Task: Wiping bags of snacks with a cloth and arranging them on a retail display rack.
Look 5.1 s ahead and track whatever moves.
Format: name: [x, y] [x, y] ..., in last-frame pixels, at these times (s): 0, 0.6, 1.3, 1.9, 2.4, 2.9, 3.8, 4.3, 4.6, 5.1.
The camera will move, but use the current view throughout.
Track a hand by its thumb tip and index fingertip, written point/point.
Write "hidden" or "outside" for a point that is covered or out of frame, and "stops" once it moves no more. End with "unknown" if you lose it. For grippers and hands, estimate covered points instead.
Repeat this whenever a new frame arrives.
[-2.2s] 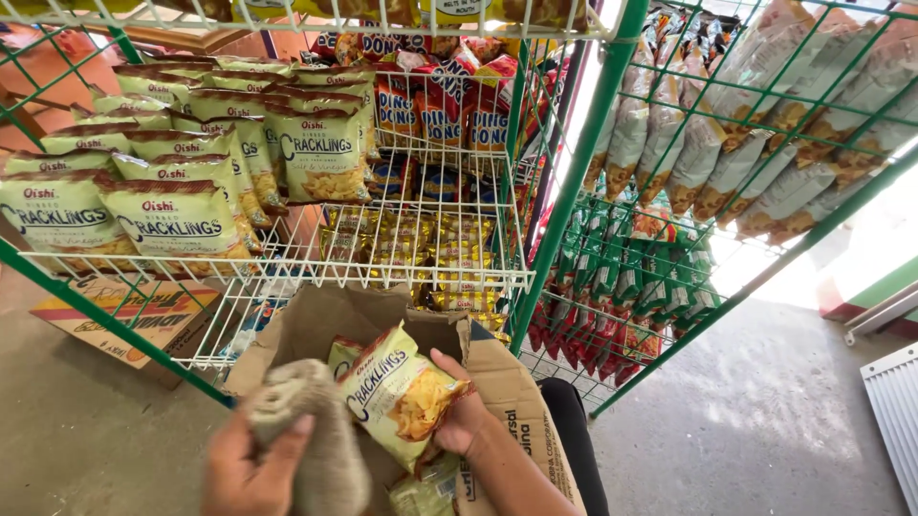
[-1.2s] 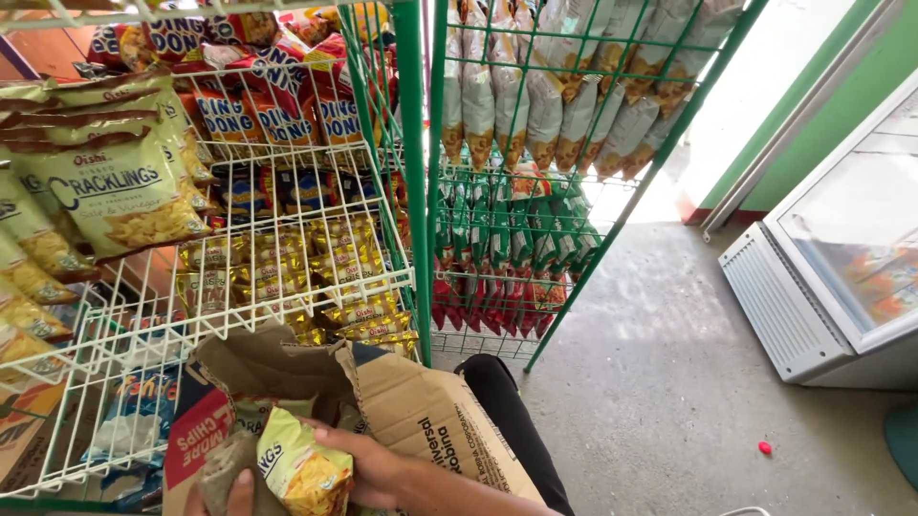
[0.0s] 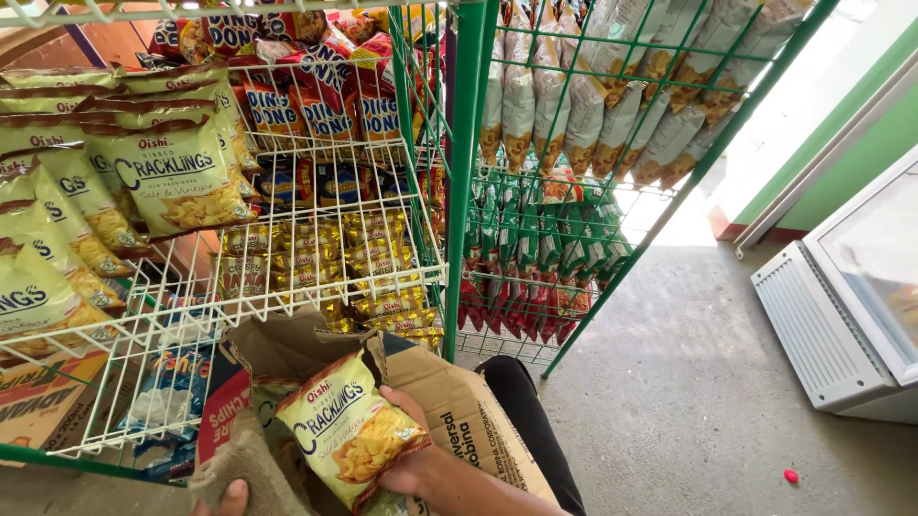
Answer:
rolled beige cloth: hidden [261, 476] [268, 472] [265, 471] [225, 492] [180, 515] [268, 490] [284, 489] [260, 494] [281, 489]
Oishi Cracklings snack bag: [350, 427] [329, 450] [332, 449] [334, 450] [334, 448] [337, 433] [341, 453] stops
right hand: [384, 387]/[333, 404] [349, 418]/[323, 401] [337, 482]/[337, 388] [335, 479]/[328, 409] [337, 478]/[327, 409] [355, 447]/[353, 393] [339, 476]/[330, 419] [345, 470]/[335, 415] [339, 472]/[338, 415] [347, 471]/[332, 419]

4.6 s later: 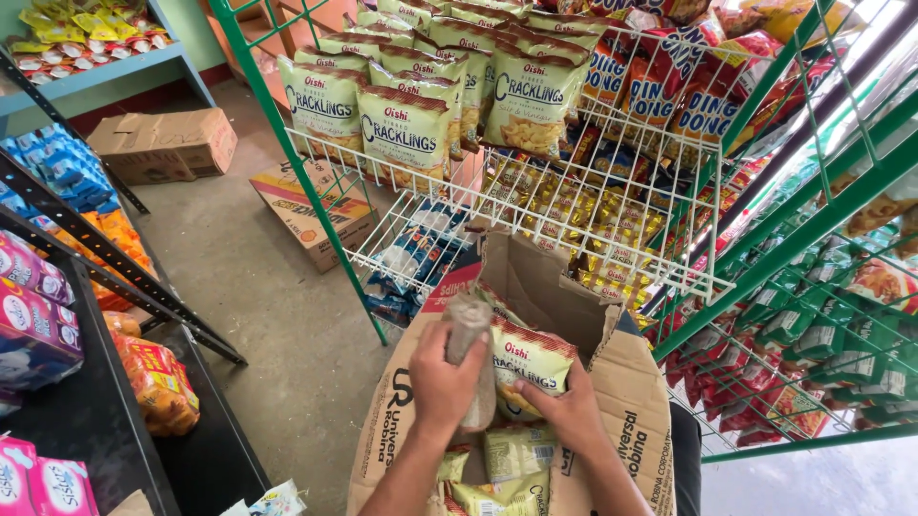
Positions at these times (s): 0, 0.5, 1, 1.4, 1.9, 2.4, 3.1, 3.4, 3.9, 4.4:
rolled beige cloth: [470, 355] [485, 363] [481, 359] [460, 354] [467, 370] [466, 372] [489, 379] [482, 380] [498, 370] [531, 377]
Oishi Cracklings snack bag: [528, 368] [527, 370] [535, 364] [552, 350] [532, 366] [531, 369] [562, 348] [545, 358] [542, 350] [523, 348]
left hand: [481, 337]/[465, 328] [499, 351]/[482, 330] [495, 344]/[475, 323] [458, 322]/[459, 314] [469, 328]/[473, 321] [464, 326]/[470, 321] [496, 345]/[492, 337] [494, 346]/[489, 339] [512, 362]/[492, 342] [530, 391]/[517, 362]
right hand: [518, 384]/[536, 343] [519, 388]/[529, 342] [528, 381]/[543, 346] [554, 365]/[569, 334] [532, 378]/[543, 351] [529, 387]/[540, 345] [548, 368]/[565, 340] [551, 368]/[564, 341] [529, 383]/[548, 341] [516, 403]/[532, 341]

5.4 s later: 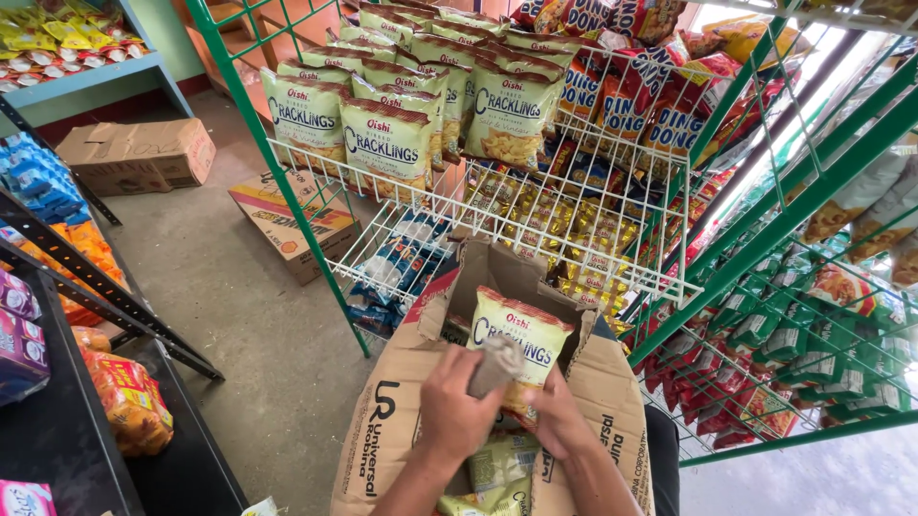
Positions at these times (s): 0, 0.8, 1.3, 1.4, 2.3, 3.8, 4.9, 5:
rolled beige cloth: [495, 370] [530, 404] [538, 413] [522, 391] [464, 378] [462, 373] [477, 394] [471, 387]
Oishi Cracklings snack bag: [518, 345] [534, 336] [547, 331] [548, 330] [551, 335] [544, 353] [524, 338] [531, 340]
left hand: [502, 375]/[485, 355] [533, 424]/[526, 389] [533, 426]/[526, 395] [525, 415]/[514, 386] [472, 369]/[453, 351] [473, 357]/[457, 338] [477, 364]/[474, 338] [477, 363]/[472, 335]
right hand: [516, 401]/[518, 352] [569, 355]/[535, 346] [555, 368]/[541, 346] [557, 364]/[542, 344] [560, 366]/[552, 335] [555, 380]/[544, 351] [533, 384]/[528, 338] [526, 378]/[534, 338]

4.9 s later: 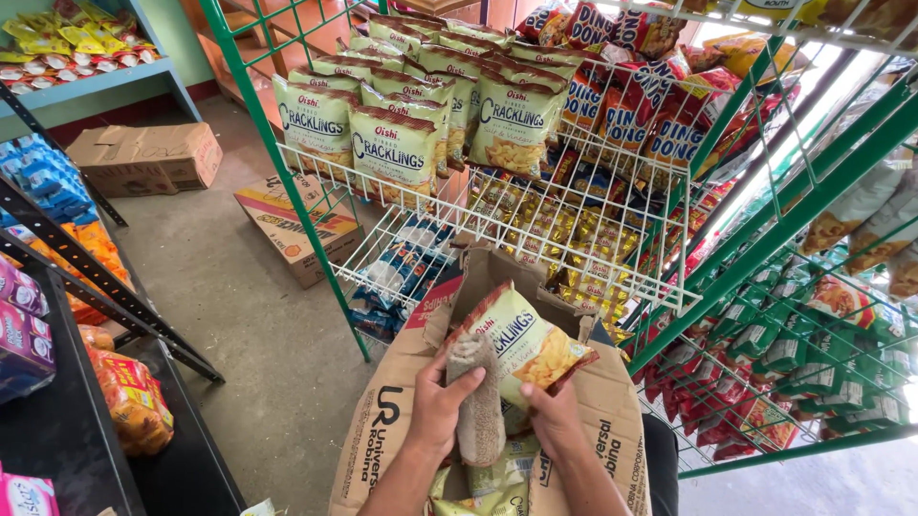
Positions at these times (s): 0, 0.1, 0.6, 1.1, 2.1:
rolled beige cloth: [478, 398] [472, 391] [442, 373] [448, 371] [495, 389]
Oishi Cracklings snack bag: [525, 344] [532, 346] [509, 364] [500, 380] [477, 359]
left hand: [478, 369]/[475, 343] [478, 367]/[474, 340] [455, 361]/[434, 339] [468, 377]/[448, 353] [496, 397]/[478, 369]
right hand: [534, 389]/[529, 345] [527, 383]/[535, 344] [509, 394]/[540, 348] [505, 399]/[511, 359] [502, 404]/[505, 362]

